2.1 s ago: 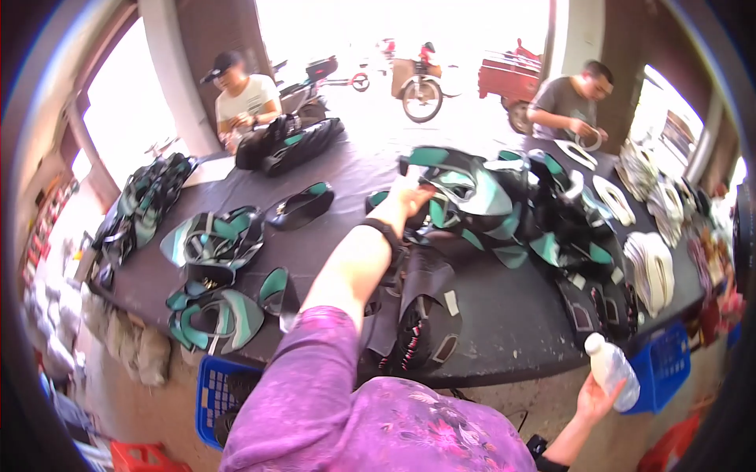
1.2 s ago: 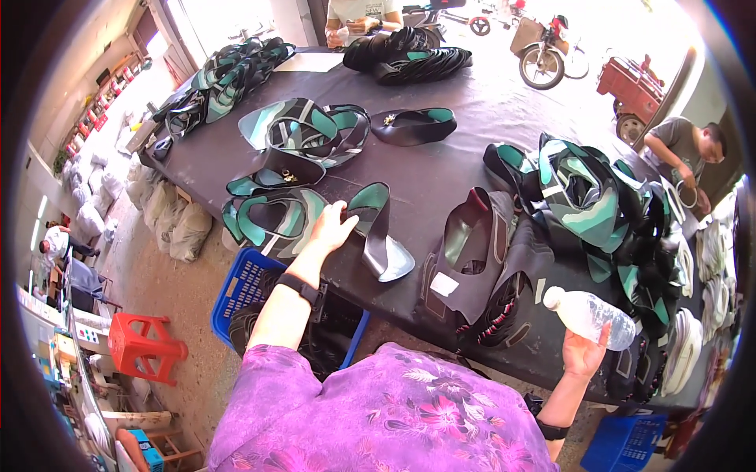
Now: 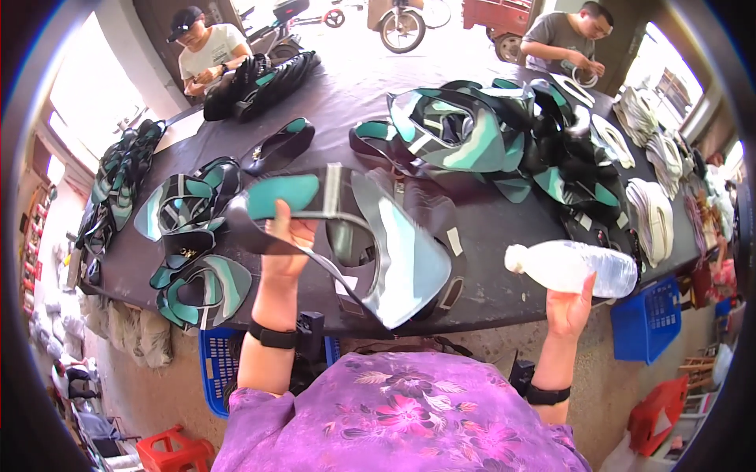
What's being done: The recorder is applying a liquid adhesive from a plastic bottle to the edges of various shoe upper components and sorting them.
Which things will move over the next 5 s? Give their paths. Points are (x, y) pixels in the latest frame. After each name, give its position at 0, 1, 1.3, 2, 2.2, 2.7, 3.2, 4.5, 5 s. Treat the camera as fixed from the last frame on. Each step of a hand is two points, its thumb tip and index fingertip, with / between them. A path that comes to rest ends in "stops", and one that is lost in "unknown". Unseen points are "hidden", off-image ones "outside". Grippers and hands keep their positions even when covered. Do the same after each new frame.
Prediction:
clear plastic adhesive bottle: (573, 268) (462, 272) (463, 304) (612, 269) (606, 282) (615, 323) (605, 320) (587, 297) (581, 273)
teal and black shoe upper: (348, 236) (348, 271) (353, 271) (344, 258) (342, 163) (332, 104) (354, 142) (342, 146) (342, 146)
teal and black shoe upper: (279, 146) (279, 146) (279, 146) (279, 146) (279, 146) (279, 146) (279, 146) (259, 131) (373, 236)
left hand: (280, 203)/(292, 187) (296, 245)/(307, 234) (299, 244)/(309, 233) (276, 233)/(292, 228) (262, 152)/(275, 144) (297, 89)/(300, 82) (336, 185)/(339, 163) (253, 132)/(252, 138) (274, 238)/(289, 246)
right hand: (593, 275)/(582, 252) (435, 293)/(442, 268) (442, 299)/(439, 278) (627, 280)/(616, 257) (625, 291)/(614, 272) (629, 328)/(619, 312) (619, 322)/(607, 308) (604, 302)/(594, 289) (597, 279)/(588, 261)

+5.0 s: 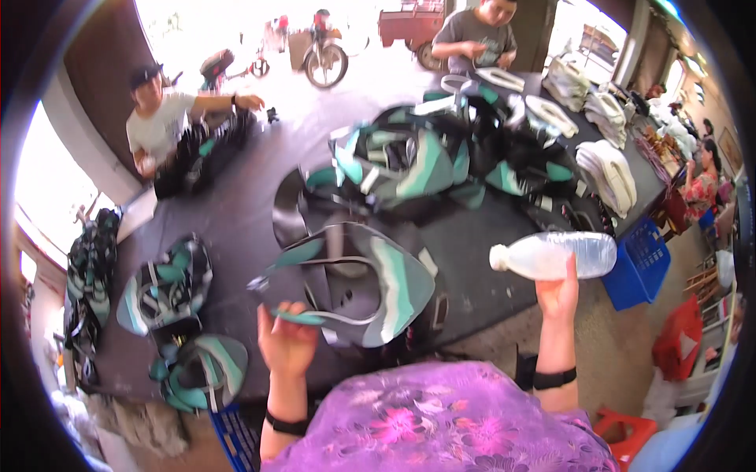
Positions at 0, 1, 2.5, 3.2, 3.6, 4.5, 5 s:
clear plastic adhesive bottle: (555, 256) (466, 261) (576, 256) (582, 276) (562, 262) (518, 253) (513, 252)
teal and black shoe upper: (352, 283) (353, 306) (352, 241) (410, 128) (397, 115) stops
left hand: (259, 308)/(277, 313) (280, 328)/(304, 326) (241, 264)/(262, 270) (363, 112)/(366, 118) (326, 200)/(306, 184) (200, 390)/(206, 396) (210, 395)/(213, 389)
right hand: (571, 256)/(558, 242) (445, 290)/(448, 267) (595, 256)/(578, 244) (598, 275)/(582, 267) (577, 260)/(561, 254) (532, 245)/(513, 242) (527, 242)/(510, 239)

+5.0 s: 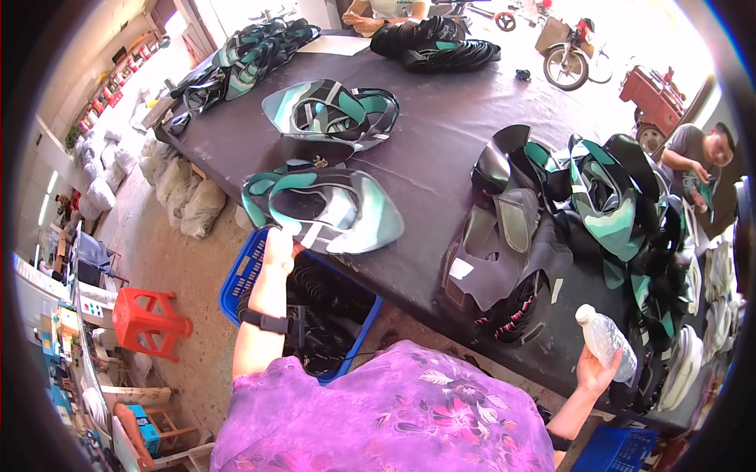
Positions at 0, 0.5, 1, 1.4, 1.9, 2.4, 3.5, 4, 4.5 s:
clear plastic adhesive bottle: (606, 343) (615, 344) (620, 321) (601, 282) (578, 319) (636, 313) (651, 362) (616, 276) (579, 254)
bunch of teal and black shoe uppers: (325, 210) (413, 227) (489, 272) (491, 269) (489, 266) (491, 256) (487, 239) stops
left hand: (294, 221)/(302, 219) (368, 239)/(370, 239) (445, 271)/(445, 270) (452, 274)/(455, 273) (452, 273)/(453, 271) (419, 271)/(401, 286) (438, 212)/(458, 198) (449, 210)/(462, 202) (447, 213)/(464, 204)
right hand: (621, 347)/(612, 332) (627, 352)/(624, 333) (608, 326)/(628, 304) (572, 291)/(592, 272) (547, 328)/(573, 305) (625, 314)/(647, 297) (660, 368)/(661, 354) (594, 283)/(610, 260) (548, 268)/(564, 250)

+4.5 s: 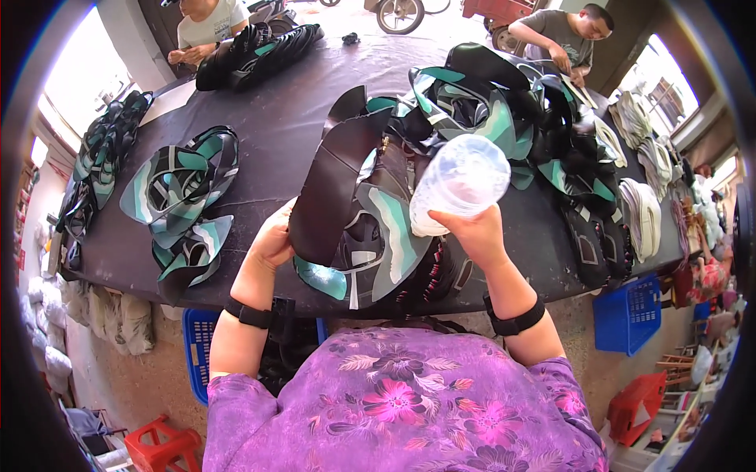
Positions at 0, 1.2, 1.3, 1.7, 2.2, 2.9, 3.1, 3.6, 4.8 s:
clear plastic adhesive bottle: (461, 184) (541, 206) (567, 211) (594, 245) (595, 273) (577, 237) (563, 234) (571, 249) (560, 225)
bunch of teal and black shoe uppers: (358, 224) (366, 226) (363, 224) (349, 122) (361, 118) stops
teal and black shoe upper: (191, 254) (191, 254) (191, 254) (191, 254) (191, 254) (191, 254) (191, 254) (226, 252) (292, 233)
left hand: (309, 217)/(322, 198) (304, 229)/(313, 210) (299, 234)/(308, 212) (261, 129)/(278, 116) (322, 114)/(329, 112) (186, 259)/(171, 245) (185, 292)/(178, 279) (229, 234)/(220, 229) (317, 272)/(305, 256)
right hand: (435, 215)/(442, 189) (527, 220)/(534, 197) (574, 217)/(577, 199) (608, 249)/(600, 235) (607, 276)/(600, 263) (590, 235)/(577, 225) (577, 233)/(565, 222) (585, 250)/(574, 238) (580, 227)/(567, 214)

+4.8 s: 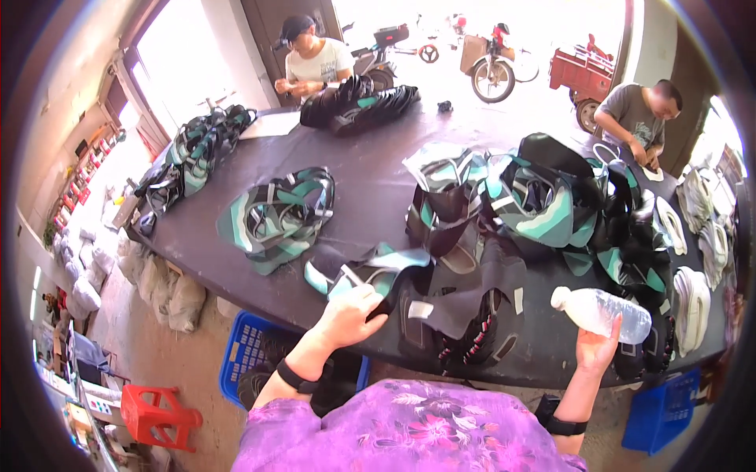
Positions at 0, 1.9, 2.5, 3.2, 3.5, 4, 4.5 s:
clear plastic adhesive bottle: (602, 314) hidden (601, 342) (597, 343) (597, 344) (592, 330) (590, 304)
teal and black shoe upper: (369, 275) (378, 282) (380, 273) (380, 277) (370, 286) (366, 291) (352, 288)
left hand: (380, 311)/(374, 296) (362, 264)/(357, 250) (376, 259)/(379, 256) (376, 256)/(381, 253) (371, 275)/(375, 266) (357, 286)/(348, 280) (328, 335)/(326, 334)

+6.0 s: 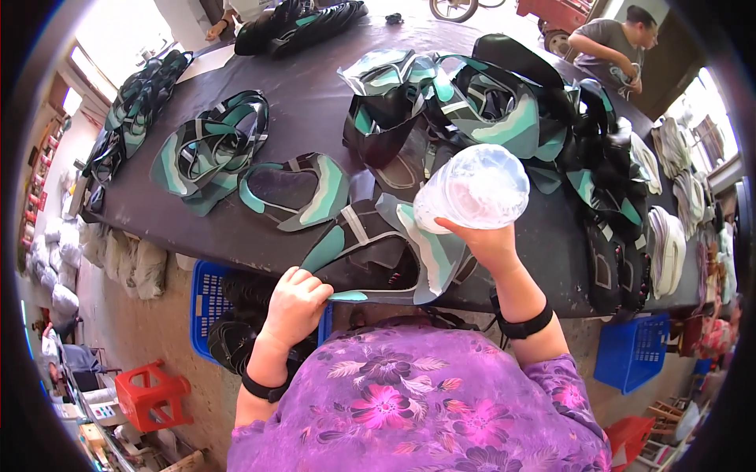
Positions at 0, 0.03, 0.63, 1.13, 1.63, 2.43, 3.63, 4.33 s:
clear plastic adhesive bottle: (472, 190) (476, 192) (524, 207) (509, 184) (527, 207) (606, 275) (576, 262) (584, 237)
teal and black shoe upper: (380, 251) (381, 251) (383, 251) (383, 251) (383, 247) (386, 72) (436, 77) (436, 77)
teal and black shoe upper: (294, 191) (294, 191) (294, 191) (294, 191) (294, 191) (294, 191) (303, 197) (389, 234)
left hand: (324, 301)/(326, 295) (324, 301)/(326, 295) (325, 300)/(325, 294) (326, 302)/(327, 296) (330, 298)/(328, 291) (347, 118)/(325, 91) (259, 171)/(255, 167) (328, 210)/(329, 200)
right hand: (443, 223)/(461, 181) (445, 223)/(463, 181) (492, 232)/(506, 203) (479, 212)/(487, 189) (494, 236)/(509, 206) (622, 282)/(614, 266) (593, 273)/(584, 244) (586, 251)/(595, 219)

